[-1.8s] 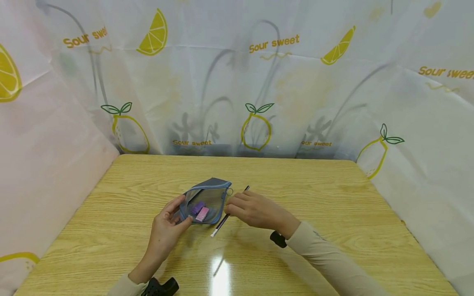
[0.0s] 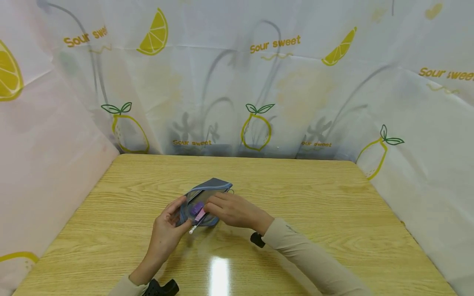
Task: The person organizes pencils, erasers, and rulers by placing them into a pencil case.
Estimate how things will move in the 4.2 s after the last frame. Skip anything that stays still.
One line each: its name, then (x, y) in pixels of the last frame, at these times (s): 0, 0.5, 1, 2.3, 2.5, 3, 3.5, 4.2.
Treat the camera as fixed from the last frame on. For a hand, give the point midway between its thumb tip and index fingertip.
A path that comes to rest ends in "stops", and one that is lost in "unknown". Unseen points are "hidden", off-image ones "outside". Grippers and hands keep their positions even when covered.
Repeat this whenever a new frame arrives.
black pencil with white eraser tip: (209, 211) (205, 212) (205, 208) (197, 212) (195, 212) hidden hidden hidden
left hand: (184, 209) (185, 209) (185, 211) (186, 213) (187, 212) (185, 211) (186, 210) (192, 220)
right hand: (202, 213) (197, 212) (199, 206) (194, 206) (192, 206) (190, 205) (190, 205) (209, 210)

